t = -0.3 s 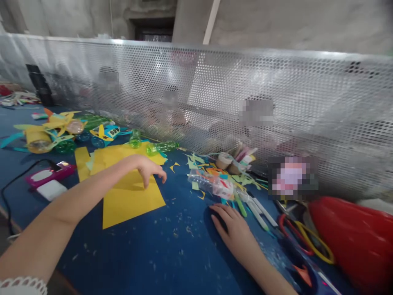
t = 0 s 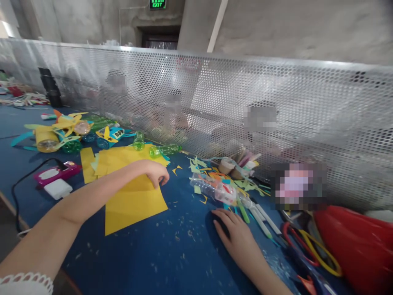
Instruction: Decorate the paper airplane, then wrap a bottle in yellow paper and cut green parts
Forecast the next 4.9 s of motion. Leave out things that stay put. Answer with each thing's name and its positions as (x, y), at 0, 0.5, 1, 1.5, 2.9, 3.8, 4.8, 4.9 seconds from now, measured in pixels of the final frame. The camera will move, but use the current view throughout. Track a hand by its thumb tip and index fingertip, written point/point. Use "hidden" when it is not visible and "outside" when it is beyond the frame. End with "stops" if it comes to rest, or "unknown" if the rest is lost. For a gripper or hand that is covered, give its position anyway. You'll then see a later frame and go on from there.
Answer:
yellow paper sheet: (135, 201) (181, 203) (205, 205) (210, 195) (191, 229) (213, 211) stops
clear plastic bottle: (216, 189) (216, 189) (216, 189) (216, 189) (216, 189) (216, 189) (216, 189) (250, 203)
left hand: (159, 189)/(164, 188) (208, 178)/(206, 177) (190, 175)/(188, 173) (185, 177)/(186, 174) (193, 172)/(195, 174) (190, 161)/(191, 160) (218, 196)/(219, 179) (218, 198)/(220, 179)
right hand: (215, 220)/(211, 213) (222, 215)/(217, 200) (237, 208)/(235, 205) (238, 208)/(238, 202) (222, 214)/(220, 214) (237, 212)/(233, 203) (236, 215)/(233, 202) (235, 216)/(232, 202)

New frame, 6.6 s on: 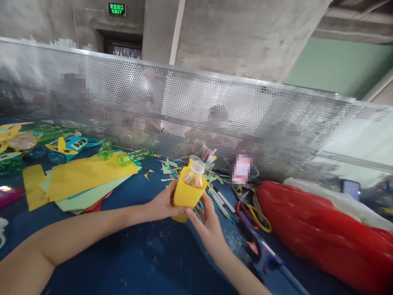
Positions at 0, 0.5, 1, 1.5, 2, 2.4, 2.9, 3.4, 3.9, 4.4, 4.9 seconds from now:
yellow paper sheet: (187, 194) (181, 195) (189, 186) (178, 186) (182, 181) (171, 206) (176, 231) (175, 222) stops
clear plastic bottle: (193, 179) (189, 158) (177, 148) (174, 157) (171, 165) (169, 172) stops
left hand: (190, 210)/(189, 184) (181, 183)/(186, 185) (176, 181)/(164, 156) (170, 179)/(164, 155) (163, 162)/(162, 153) (146, 209)/(161, 200) (143, 254)/(148, 247) (146, 241)/(148, 233) (145, 226)/(149, 218) (145, 226)/(151, 222) (147, 231)/(160, 239)
right hand: (189, 208)/(195, 189) (198, 199)/(199, 186) (204, 196)/(202, 188) (193, 202)/(192, 197) (204, 196)/(204, 192) (212, 227)/(203, 216) (204, 271)/(194, 247) (205, 256)/(204, 258) (206, 246)/(211, 242) (204, 241)/(211, 246) (204, 242)/(206, 248)

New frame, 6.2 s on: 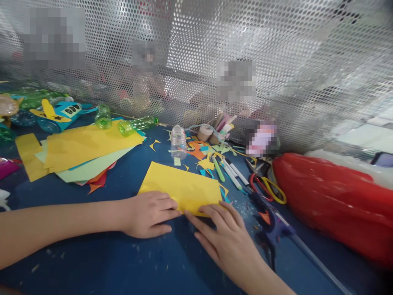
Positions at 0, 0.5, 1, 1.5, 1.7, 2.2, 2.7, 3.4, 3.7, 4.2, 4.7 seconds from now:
yellow paper sheet: (183, 190) (184, 192) (184, 192) (184, 189) (184, 189) (184, 190) (181, 192) (180, 194) (177, 194) (205, 194) (189, 190)
left hand: (172, 229)/(183, 215) (173, 226)/(181, 215) (173, 225)/(178, 215) (172, 221)/(178, 215) (171, 219)/(179, 214) (157, 205)/(145, 212) (138, 190)/(135, 202) (152, 209)/(157, 200) (172, 160)/(176, 177) (169, 142)/(192, 167) (181, 177)/(184, 173)
right hand: (197, 229)/(187, 214) (208, 230)/(199, 221) (232, 231)/(233, 239) (190, 218)/(182, 221) (191, 218)/(180, 218) (191, 216)/(180, 218) (191, 217)/(179, 217) (187, 215)/(183, 197) (199, 216)/(195, 217) (215, 183)/(216, 185) (212, 185)/(212, 184)

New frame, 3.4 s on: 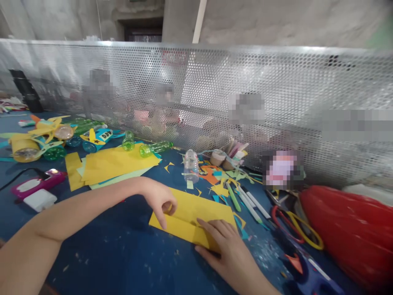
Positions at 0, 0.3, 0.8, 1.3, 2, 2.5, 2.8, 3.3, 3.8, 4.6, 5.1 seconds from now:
yellow paper sheet: (192, 217) (190, 217) (219, 221) (201, 215) (197, 188) (199, 190) (199, 191) (192, 170) (182, 153) (184, 152) (185, 153)
scissors with red and yellow handles: (290, 221) (290, 221) (290, 221) (290, 221) (290, 221) (284, 213) (273, 206) (245, 189) (221, 198) stops
left hand: (165, 228)/(170, 221) (186, 182)/(188, 199) (183, 166)/(204, 191) (193, 200)/(196, 196) (183, 185)/(187, 183) (184, 185)/(187, 184) (184, 185)/(187, 184) (179, 170)/(182, 168) (169, 156)/(172, 155) (170, 153)/(174, 152) (172, 154)/(176, 153)
right hand: (199, 243)/(196, 222) (212, 243)/(207, 243) (228, 210)/(230, 213) (225, 212)/(225, 211) (270, 200)/(267, 200) (285, 218)/(295, 219) unknown

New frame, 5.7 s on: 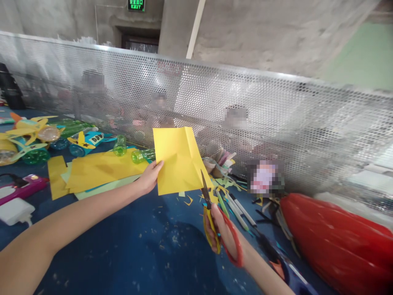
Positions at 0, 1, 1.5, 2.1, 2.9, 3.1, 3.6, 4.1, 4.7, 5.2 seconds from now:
yellow paper sheet: (178, 161) (179, 162) (180, 168) (184, 169) (186, 171) (186, 171) (185, 171) (185, 171) (188, 175) (190, 180)
left hand: (165, 162)/(169, 160) (166, 162)/(170, 161) (172, 170)/(173, 165) (174, 172)/(176, 168) (177, 175)/(180, 171) (177, 175)/(180, 171) (177, 175)/(180, 172) (177, 176)/(179, 171) (179, 178)/(181, 174) (181, 183)/(184, 178)

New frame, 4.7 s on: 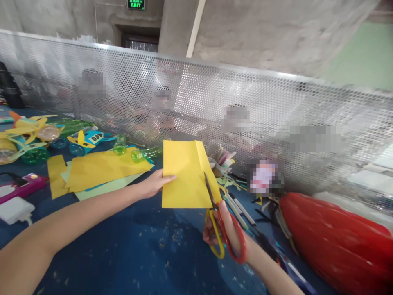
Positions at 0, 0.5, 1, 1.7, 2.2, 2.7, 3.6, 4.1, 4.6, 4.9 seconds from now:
yellow paper sheet: (187, 175) (190, 179) (190, 179) (188, 181) (184, 184) (185, 186) (178, 187) (178, 206) stops
scissors with red and yellow handles: (216, 208) (216, 206) (216, 206) (216, 206) (213, 205) (213, 205) (216, 206) (213, 210) (207, 215) (206, 215)
left hand: (179, 177)/(181, 174) (181, 182)/(183, 177) (182, 182)/(184, 177) (182, 183)/(184, 178) (174, 170)/(179, 172) (171, 164)/(170, 162) (171, 142)/(177, 134) (171, 161)/(180, 158) (170, 172)/(185, 163) (170, 170)/(185, 164)
right hand: (217, 198)/(212, 227) (216, 198)/(210, 225) (216, 198)/(215, 231) (213, 200)/(215, 227) (210, 201)/(213, 227) (209, 202)/(211, 230) (219, 212)/(216, 241) (218, 216)/(200, 219) (210, 220)/(198, 227) (209, 216)/(197, 233)

